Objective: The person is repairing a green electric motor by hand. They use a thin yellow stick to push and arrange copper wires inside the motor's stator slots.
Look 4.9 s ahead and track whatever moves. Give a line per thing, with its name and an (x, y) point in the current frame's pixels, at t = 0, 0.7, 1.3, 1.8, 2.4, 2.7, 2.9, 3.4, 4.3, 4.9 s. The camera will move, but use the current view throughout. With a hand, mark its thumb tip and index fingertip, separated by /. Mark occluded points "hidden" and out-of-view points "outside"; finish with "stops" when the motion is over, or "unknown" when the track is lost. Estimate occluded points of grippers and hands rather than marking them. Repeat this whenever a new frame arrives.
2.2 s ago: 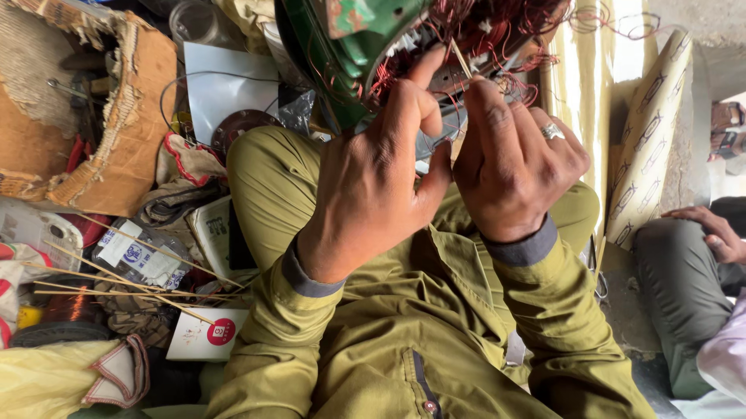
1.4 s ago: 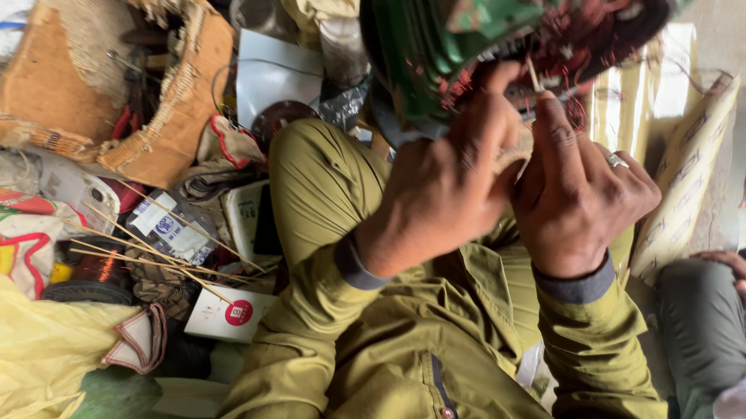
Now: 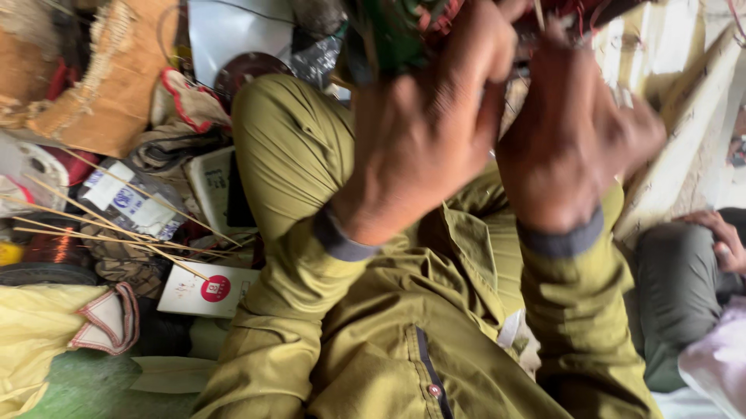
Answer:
short pale wooden stick: (540, 16) (589, 150) (654, 177) (561, 182) (608, 177) (588, 175) (605, 185) (641, 152) (601, 19) (586, 27)
left hand: (482, 69)/(496, 12) (511, 98)/(523, 79) (513, 122)/(547, 71) (519, 128)/(543, 70) (519, 126)/(551, 72) (512, 132)/(560, 72) (516, 132)/(552, 79) (526, 132)/(548, 84) (559, 155)/(547, 88) (532, 157)/(526, 111)
right hand: (547, 67)/(543, 47) (577, 145)/(586, 130) (627, 156)/(640, 123) (572, 88)/(563, 91) (594, 95)/(585, 98) (590, 95)/(579, 102) (605, 107)/(599, 100) (637, 130)/(651, 96) (628, 89)/(605, 6) (609, 91)/(580, 16)

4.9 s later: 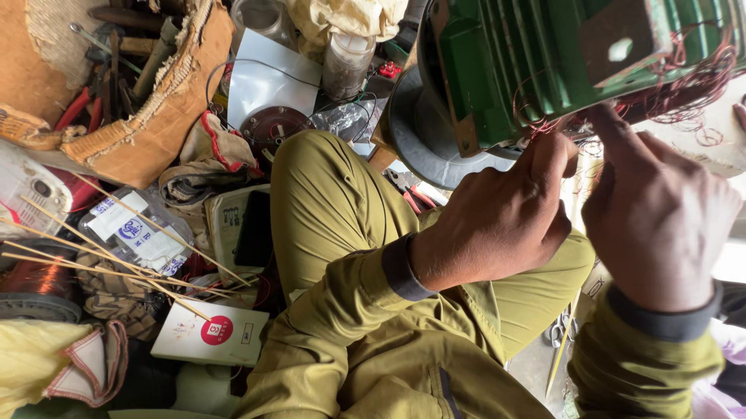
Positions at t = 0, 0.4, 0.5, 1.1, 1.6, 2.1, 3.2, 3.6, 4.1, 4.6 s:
short pale wooden stick: (596, 109) (588, 111) (587, 111) hidden hidden (584, 120) hidden hidden hidden hidden
left hand: (560, 201)/(562, 164) (546, 187)/(546, 161) (547, 182)/(549, 160) (545, 188)/(552, 160) (547, 184)/(545, 166) (553, 189)/(548, 165) (540, 186)/(547, 157) (545, 186)/(546, 154) (533, 193)/(547, 161) (552, 204)/(556, 151)
right hand: (613, 155)/(593, 101) (622, 162)/(599, 123) (618, 165)/(597, 123) (622, 152)/(597, 87) (624, 169)/(602, 118) (601, 178)/(602, 131) (605, 178)/(582, 126) (597, 172)/(589, 112) (592, 163)/(592, 100) (579, 172)/(571, 108)

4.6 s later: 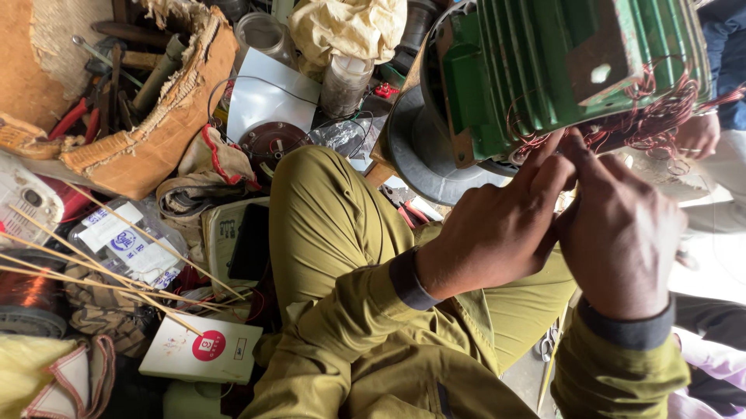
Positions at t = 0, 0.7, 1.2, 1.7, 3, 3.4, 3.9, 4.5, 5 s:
left hand: (551, 218)/(557, 169) (537, 200)/(562, 153) (554, 188)/(578, 130) (552, 190)/(566, 152) (535, 203)/(548, 158) (542, 196)/(562, 145) (543, 200)/(551, 161) (533, 199)/(543, 160) (545, 196)/(543, 175)
right hand: (575, 189)/(569, 130) (603, 197)/(585, 141) (611, 178)/(598, 135) (601, 175)/(587, 129) (589, 160)/(565, 124) (594, 166)/(579, 131) (593, 157)/(572, 119) (569, 154)/(559, 111) (580, 197)/(572, 150)

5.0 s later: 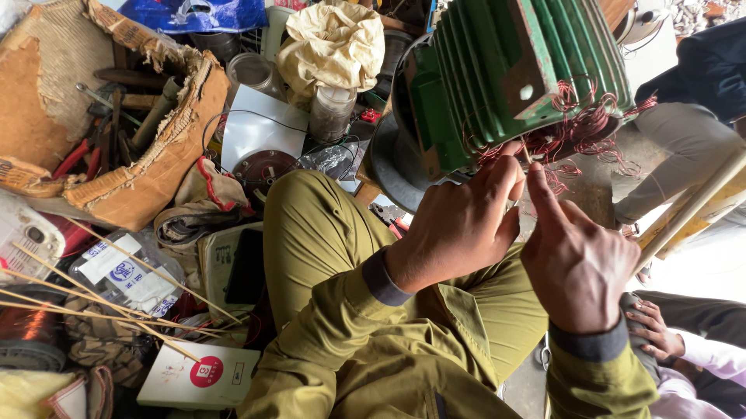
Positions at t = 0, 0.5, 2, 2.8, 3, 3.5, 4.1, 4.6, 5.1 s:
short pale wooden stick: (526, 151) (527, 148) (535, 148) (536, 152) (536, 154) (551, 190) (553, 283) (439, 287) (436, 321)
left hand: (513, 206)/(507, 188) (518, 216)/(523, 143) (507, 206)/(516, 163) (502, 195)/(524, 151) (503, 197)/(521, 154) (515, 202)/(517, 169) (504, 203)/(521, 162) (513, 191)/(532, 140) (468, 185)/(469, 174)
right hand: (549, 206)/(536, 164) (526, 217)/(533, 156) (577, 191)/(542, 156) (566, 210)/(546, 164) (563, 205)/(540, 163) (571, 232)/(571, 211) (514, 297)/(515, 287) (429, 325)/(418, 311) (618, 329)/(613, 337)

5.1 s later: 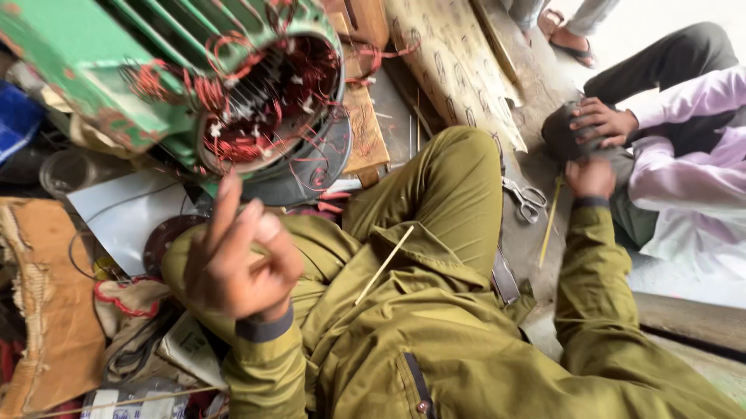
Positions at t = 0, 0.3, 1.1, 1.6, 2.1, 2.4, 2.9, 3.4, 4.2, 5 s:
green electric motor with copper windings: (198, 76) (198, 76) (284, 62) (257, 65) outside outside (20, 207) stops
long thin yellow strip: (550, 221) (567, 242) (585, 145) (480, 109) outside outside (393, 282) (433, 227) (379, 169) (394, 231)
left hand: (257, 207)/(241, 202) (142, 197)/(108, 188) (357, 35)/outside outside (101, 65)/outside (93, 157)/(38, 128) (323, 184)/(236, 114) (312, 178)/(258, 120) (303, 166)/(264, 122) (312, 170)/(251, 116)
right hand: (577, 165)/(578, 173) (557, 240)/(573, 246) (587, 132)/(583, 132) (492, 148)/(481, 73) outside outside (327, 240)/(324, 233) (255, 127)/(233, 116) (266, 90)/(256, 85) (280, 144)/(271, 144)

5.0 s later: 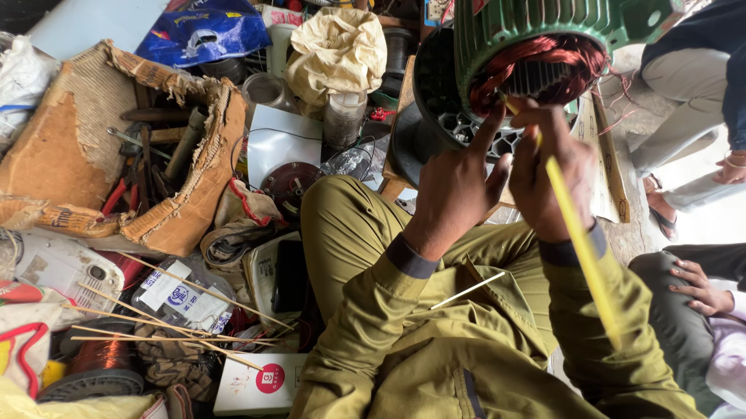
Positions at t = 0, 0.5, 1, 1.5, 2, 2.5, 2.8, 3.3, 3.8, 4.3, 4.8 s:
long thin yellow strip: (571, 221) (636, 251) (651, 171) (632, 221) (637, 243) (610, 192) (571, 159) (539, 171) (635, 193) (653, 225) (641, 183)
left hand: (509, 157)/(496, 99) (509, 161)/(491, 97) (495, 168)/(499, 100) (506, 174)/(497, 94) (509, 165)/(495, 87) (498, 161)/(502, 94) (495, 157)/(497, 104) (504, 156)/(499, 90) (518, 174)/(487, 91) (512, 184)/(489, 102) (490, 174)/(492, 95)
right hand: (533, 119)/(526, 117) (571, 144)/(558, 128) (551, 106)/(535, 84) (553, 142)/(540, 121) (544, 145)/(523, 113) (533, 86)/(524, 75) (517, 73)/(511, 74) (521, 87)/(513, 74) (531, 115)/(515, 93) (549, 119)/(533, 94) (532, 87)/(524, 73)

